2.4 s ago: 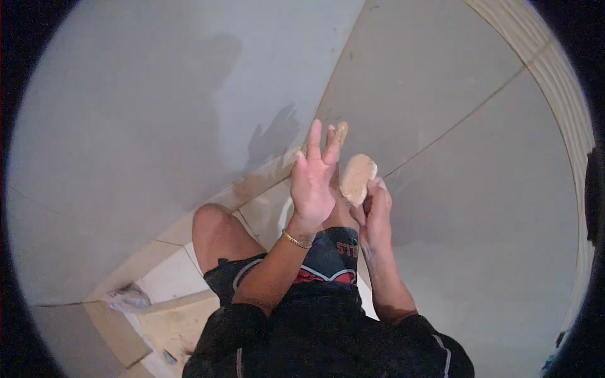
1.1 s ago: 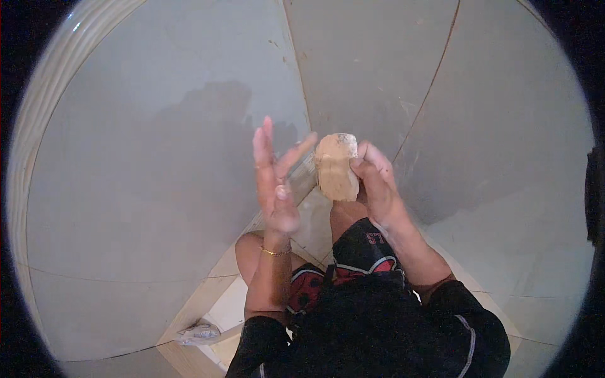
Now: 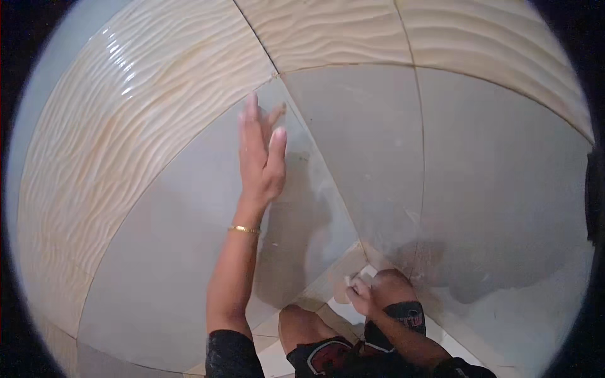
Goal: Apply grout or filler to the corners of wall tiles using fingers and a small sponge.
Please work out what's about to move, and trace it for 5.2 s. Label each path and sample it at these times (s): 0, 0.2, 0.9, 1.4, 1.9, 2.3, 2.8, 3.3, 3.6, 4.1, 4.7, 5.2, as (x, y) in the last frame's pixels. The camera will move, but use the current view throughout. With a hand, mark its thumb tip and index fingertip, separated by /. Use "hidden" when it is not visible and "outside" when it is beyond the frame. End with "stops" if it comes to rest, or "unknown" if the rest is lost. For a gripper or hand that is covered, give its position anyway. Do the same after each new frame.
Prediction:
small white grout-covered sponge: (344, 288) (342, 286) (342, 290) (344, 286) (317, 199) (297, 213) (293, 229) (336, 223) (334, 282) (336, 290) (339, 288) (342, 287)
left hand: (278, 139)/(249, 108) (281, 101)/(258, 66) (274, 112)/(269, 69) (267, 118)/(242, 74) (298, 211)/(241, 169) (299, 222)/(249, 200) (253, 232)/(203, 193) (280, 215)/(263, 163) (261, 104)/(243, 63) (259, 99)/(248, 56) (272, 102)/(263, 64) (275, 103)/(266, 62)
right hand: (347, 286)/(349, 284) (345, 286)/(349, 285) (343, 289)/(351, 288) (347, 286)/(351, 286) (335, 197)/(325, 202) (316, 212)/(304, 212) (310, 221)/(301, 222) (347, 221)/(342, 224) (340, 282)/(340, 285) (340, 288)/(341, 288) (343, 285)/(341, 287) (346, 284)/(346, 286)

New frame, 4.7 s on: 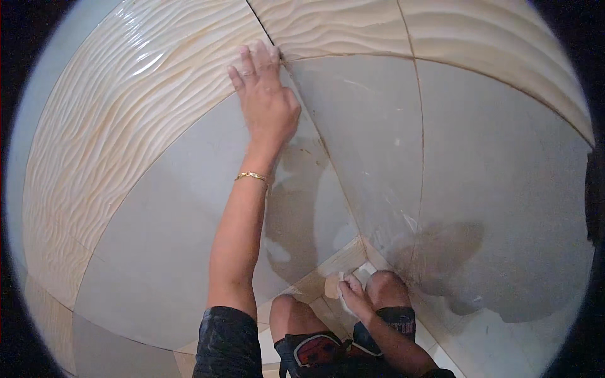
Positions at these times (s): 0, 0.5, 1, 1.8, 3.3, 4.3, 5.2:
small white grout-covered sponge: (335, 284) (338, 284) (345, 277) (283, 233) (336, 243) (334, 242) (332, 244)
left hand: (278, 89)/(270, 47) (281, 90)/(272, 45) (286, 126)/(273, 84) (217, 275)/(189, 233) (284, 186)/(282, 155) (288, 92)/(283, 47) (266, 83)/(255, 36)
right hand: (339, 282)/(338, 284) (343, 281)/(343, 283) (350, 276)/(351, 277) (292, 226)/(305, 232) (343, 230)/(336, 234) (340, 236)/(337, 241) (338, 239)/(337, 245)

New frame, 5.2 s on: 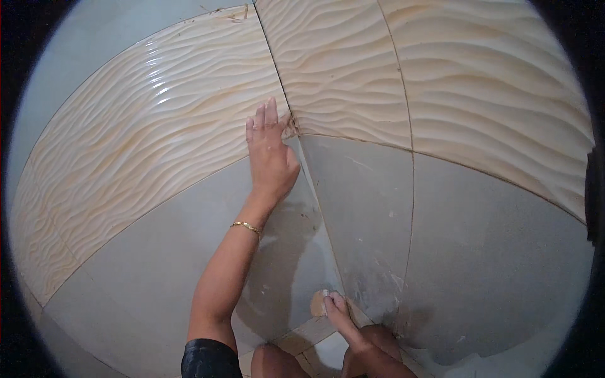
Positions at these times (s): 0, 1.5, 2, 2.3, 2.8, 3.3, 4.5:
small white grout-covered sponge: (320, 302) (325, 297) (323, 273) (313, 283) (321, 275) (325, 269) (319, 283)
left hand: (281, 147)/(279, 102) (291, 181)/(297, 141) (281, 278)/(255, 220) (290, 289)/(266, 237) (256, 303)/(243, 254) (290, 310)/(272, 263) (276, 137)/(276, 100)
right hand: (326, 297)/(324, 303) (334, 293)/(332, 296) (335, 265)/(335, 272) (327, 274)/(327, 279) (337, 270)/(335, 271) (340, 265)/(335, 265) (329, 279)/(327, 282)

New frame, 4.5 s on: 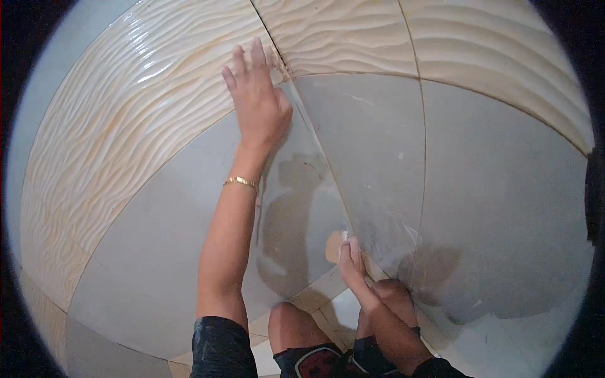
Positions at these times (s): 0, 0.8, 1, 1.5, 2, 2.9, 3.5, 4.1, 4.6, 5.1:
small white grout-covered sponge: (336, 246) (338, 245) (338, 245) (337, 246) (337, 246) (327, 248) (336, 301) (329, 373) outside outside
left hand: (273, 87)/(268, 44) (271, 84)/(269, 39) (287, 103)/(285, 59) (298, 103)/(280, 63) (290, 114)/(284, 68) (203, 252)/(146, 232) (389, 307)/(363, 294) (390, 357)/(366, 346) outside outside
right hand: (346, 242)/(344, 245) (344, 242)/(345, 243) (345, 243)/(345, 244) (343, 243)/(344, 243) (343, 244)/(345, 243) (338, 243)/(334, 246) (339, 290)/(327, 294) (330, 372)/(327, 372) outside outside

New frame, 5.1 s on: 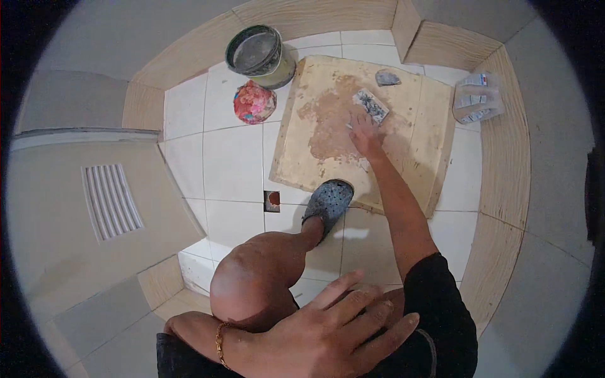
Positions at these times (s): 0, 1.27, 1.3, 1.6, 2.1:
small white grout-covered sponge: (351, 125) (331, 144) (332, 144) (311, 146) (361, 106)
left hand: (389, 345)/(416, 322) (387, 343)/(411, 307) (386, 342)/(409, 306) (356, 342)/(380, 298) (420, 253)/(448, 188)
right hand: (358, 132)/(357, 116) (325, 152)/(334, 145) (326, 149)/(335, 143) (310, 147)/(320, 143) (359, 101)/(356, 92)

